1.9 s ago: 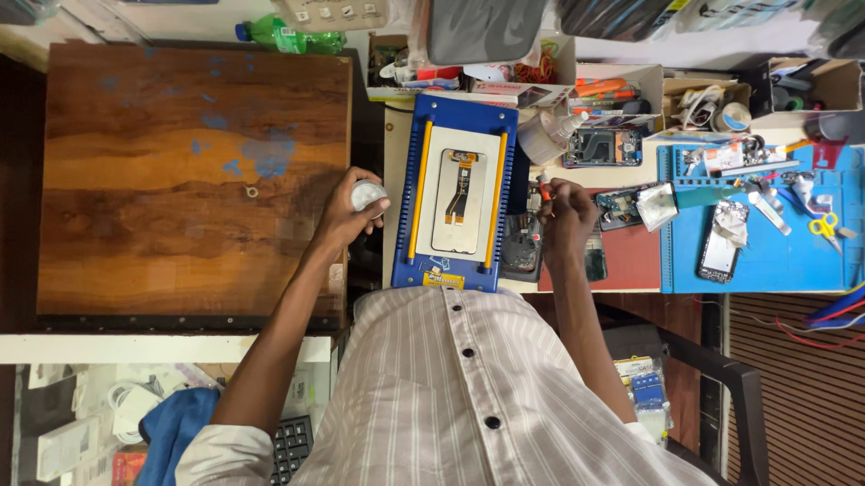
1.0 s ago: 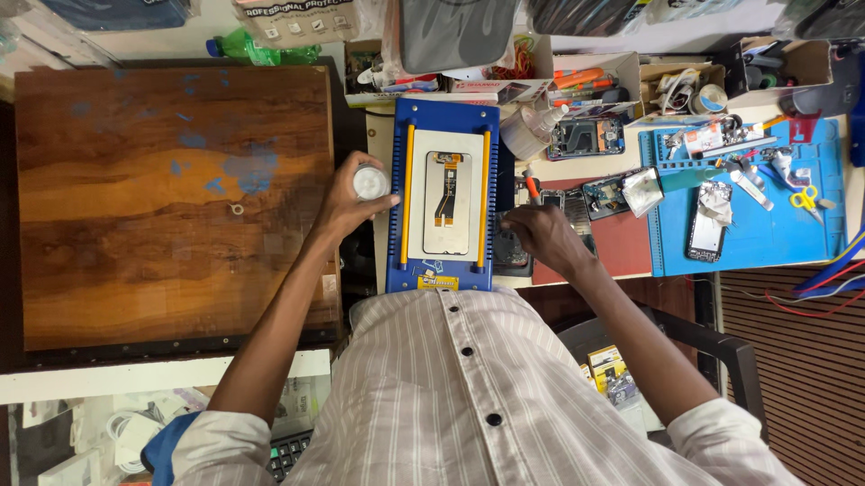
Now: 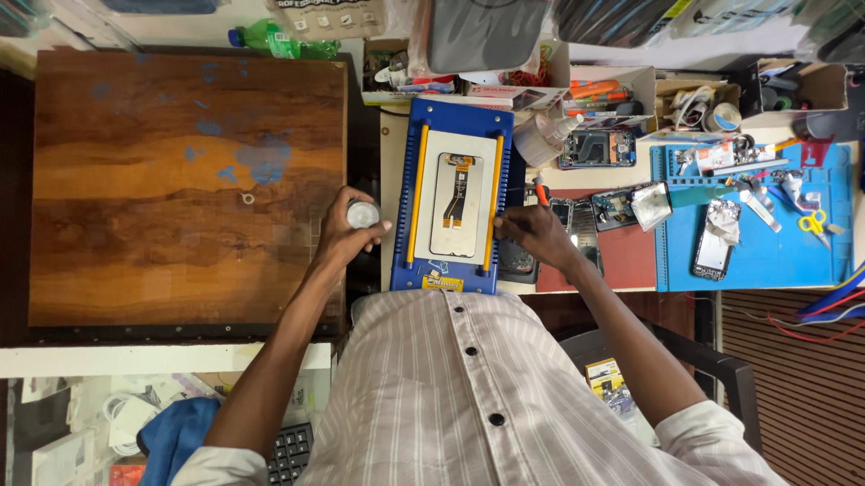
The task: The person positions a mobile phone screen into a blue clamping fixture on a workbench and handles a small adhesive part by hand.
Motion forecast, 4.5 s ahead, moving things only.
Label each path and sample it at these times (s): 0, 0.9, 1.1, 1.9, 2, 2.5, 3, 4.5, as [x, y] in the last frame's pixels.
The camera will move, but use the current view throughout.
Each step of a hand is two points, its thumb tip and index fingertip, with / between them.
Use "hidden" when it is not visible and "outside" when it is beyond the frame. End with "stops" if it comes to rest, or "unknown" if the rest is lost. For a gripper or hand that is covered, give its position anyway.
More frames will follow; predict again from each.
small white wire spool: [362, 215] [396, 180] [401, 187] [346, 237] [344, 236] [361, 210] [393, 199] [377, 201]
left hand: [388, 226]/[371, 204] [419, 198]/[404, 170] [424, 205]/[409, 177] [373, 243]/[349, 225] [370, 243]/[347, 225] [385, 221]/[367, 198] [416, 213]/[399, 187] [400, 213]/[382, 191]
right hand: [497, 222]/[503, 233] [523, 264]/[523, 267] [528, 267]/[526, 269] [491, 225]/[494, 226] [490, 226]/[493, 227] [505, 246]/[507, 248] [528, 274]/[530, 280] [522, 258]/[523, 259]

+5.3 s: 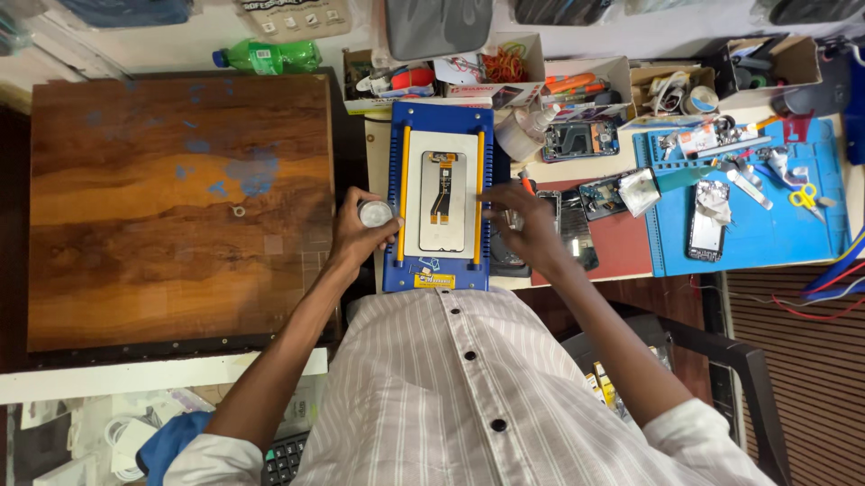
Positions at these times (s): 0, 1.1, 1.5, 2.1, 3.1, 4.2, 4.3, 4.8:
small white wire spool: [376, 213] [362, 213] [428, 190] [403, 151] [379, 149] [387, 173] [384, 175] [394, 186]
left hand: [400, 222]/[377, 204] [369, 203]/[371, 171] [441, 188]/[433, 161] [423, 163]/[416, 137] [407, 162]/[392, 146] [413, 188]/[394, 162] [407, 192]/[390, 168] [417, 200]/[399, 178]
right hand: [483, 214]/[479, 198] [434, 182]/[448, 185] [525, 151]/[514, 150] [492, 186]/[486, 180] [458, 147]/[473, 146] [491, 208]/[499, 221] [493, 215]/[498, 224] [514, 223]/[517, 229]

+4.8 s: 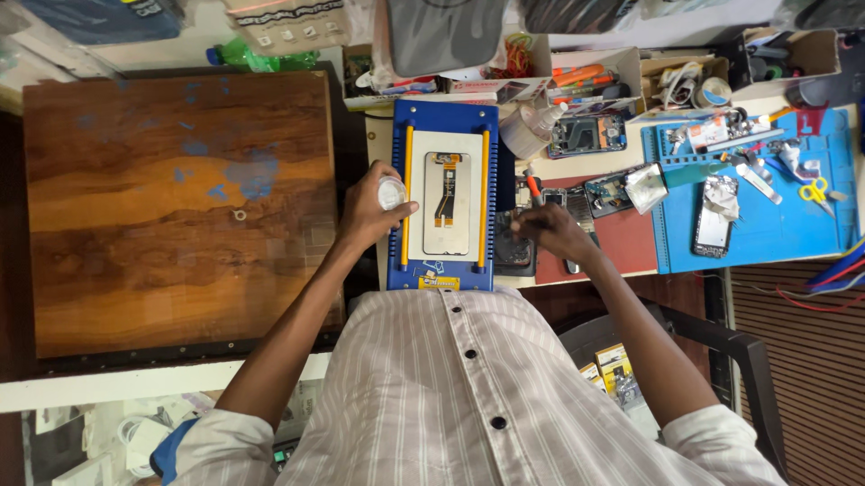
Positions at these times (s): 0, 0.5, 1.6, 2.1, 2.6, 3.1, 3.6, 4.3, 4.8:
small white wire spool: [391, 193] [378, 209] [387, 209] [370, 218] [398, 196] [393, 202] [382, 221] [363, 251] [350, 247]
left hand: [415, 207]/[396, 185] [402, 219]/[382, 199] [412, 220]/[399, 196] [397, 225]/[384, 211] [418, 212]/[409, 181] [413, 213]/[399, 187] [403, 232]/[389, 209] [386, 262]/[370, 240] [376, 252]/[360, 234]
right hand: [513, 228]/[517, 234] [516, 198]/[508, 213] [538, 179]/[527, 199] [501, 193]/[500, 203] [520, 221]/[524, 233] [522, 218]/[521, 232] [509, 201]/[506, 217] [490, 187]/[488, 201] [500, 194]/[498, 208]

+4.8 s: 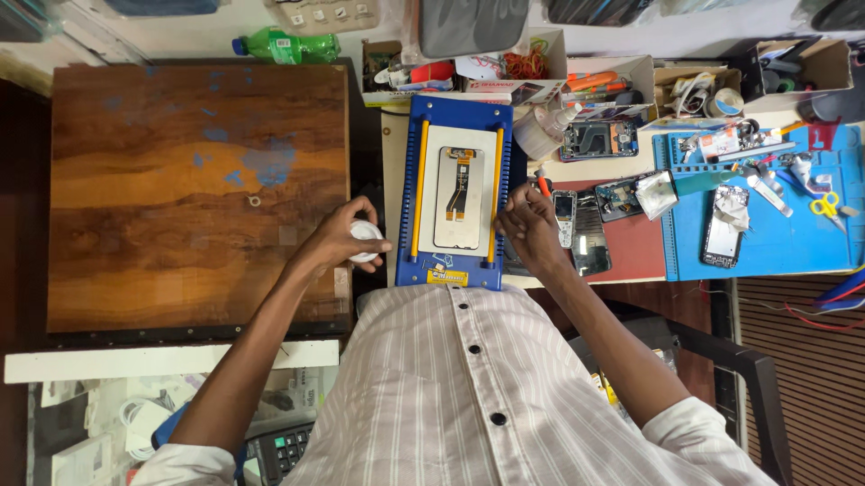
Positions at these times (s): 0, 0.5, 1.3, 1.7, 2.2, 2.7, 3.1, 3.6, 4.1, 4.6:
small white wire spool: [364, 240] [361, 239] [356, 242] [370, 226] [336, 231] [245, 215] [359, 205] [407, 205] [440, 179] [435, 162]
left hand: [389, 246]/[374, 228] [388, 240]/[386, 237] [385, 245]/[383, 240] [399, 232]/[397, 230] [360, 241]/[361, 233] [285, 224]/[285, 218] [392, 221]/[391, 213] [439, 223]/[439, 216] [451, 180]/[456, 161] [457, 159]/[449, 131]
right hand: [515, 195]/[513, 209] [540, 229]/[522, 214] [572, 179]/[577, 132] [428, 233]/[413, 223] [398, 229]/[385, 230] [386, 196]/[377, 167] [494, 186]/[479, 147] [456, 222]/[453, 214] [518, 180]/[527, 183] [485, 190]/[470, 190]

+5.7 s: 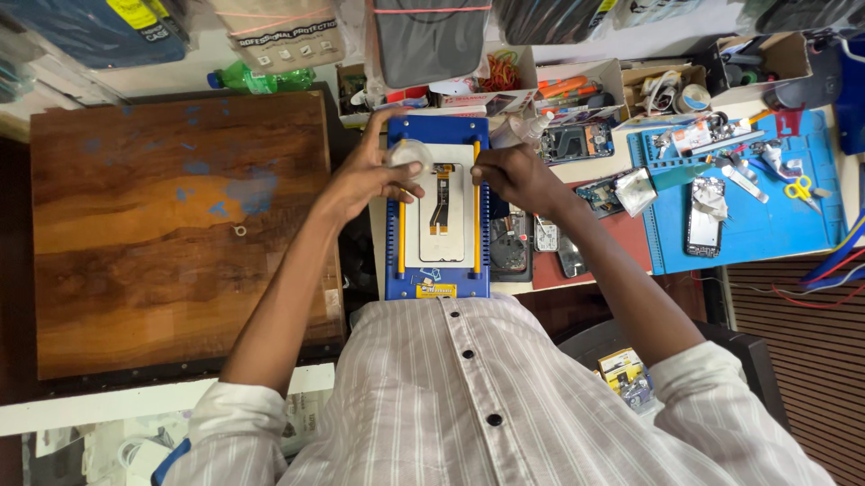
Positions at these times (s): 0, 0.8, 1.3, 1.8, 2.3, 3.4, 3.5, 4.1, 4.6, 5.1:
small white wire spool: [408, 159] [390, 143] [392, 143] [397, 139] [399, 141] [393, 147] [394, 148] [394, 176] [378, 205] [387, 204]
left hand: [418, 170]/[406, 134] [414, 154]/[388, 128] [414, 155]/[390, 130] [419, 152]/[396, 128] [420, 153]/[395, 127] [414, 157]/[388, 135] [416, 160]/[391, 137] [419, 189]/[405, 166] [405, 221]/[388, 202] [409, 219]/[392, 197]
right hand: [475, 172]/[481, 176] [460, 140]/[474, 143] [460, 138]/[475, 143] [478, 148]/[492, 151] [480, 145]/[496, 149] [479, 145]/[494, 154] [479, 152]/[494, 160] [494, 218]/[500, 221] [476, 215]/[486, 226] [484, 230]/[497, 249]

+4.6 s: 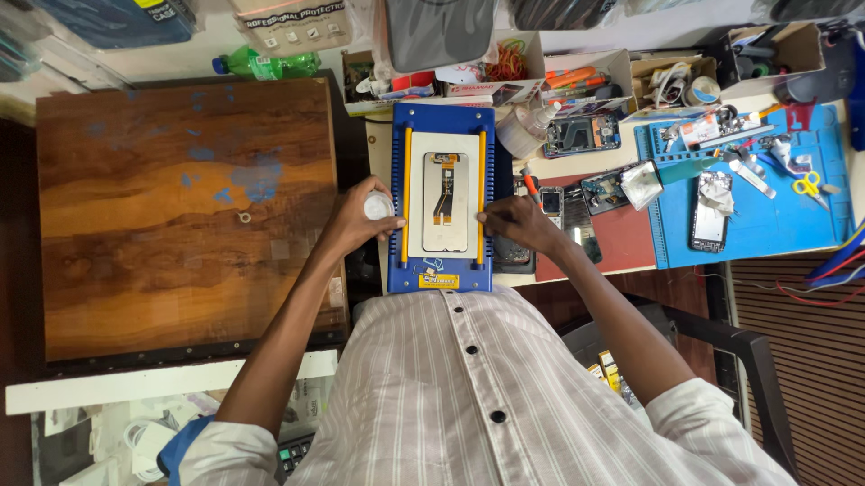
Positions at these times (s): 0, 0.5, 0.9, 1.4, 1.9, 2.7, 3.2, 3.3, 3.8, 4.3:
small white wire spool: [378, 207] [388, 206] [372, 220] [363, 231] [372, 216] [383, 202] [389, 193] [390, 193] [394, 204] [398, 206]
left hand: [406, 223]/[389, 203] [410, 221]/[393, 199] [395, 230]/[377, 213] [387, 229]/[374, 211] [396, 226]/[386, 216] [408, 216]/[395, 199] [413, 206]/[399, 188] [411, 202]/[401, 185] [411, 204]/[406, 189] [413, 206]/[408, 193]
right hand: [478, 218]/[488, 229] [487, 234]/[499, 252] [475, 225]/[487, 240] [466, 221]/[480, 238] [481, 237]/[489, 255] [492, 248]/[504, 268] [499, 258]/[506, 276] [499, 261]/[505, 278] [506, 260]/[516, 278] [511, 268]/[520, 288]

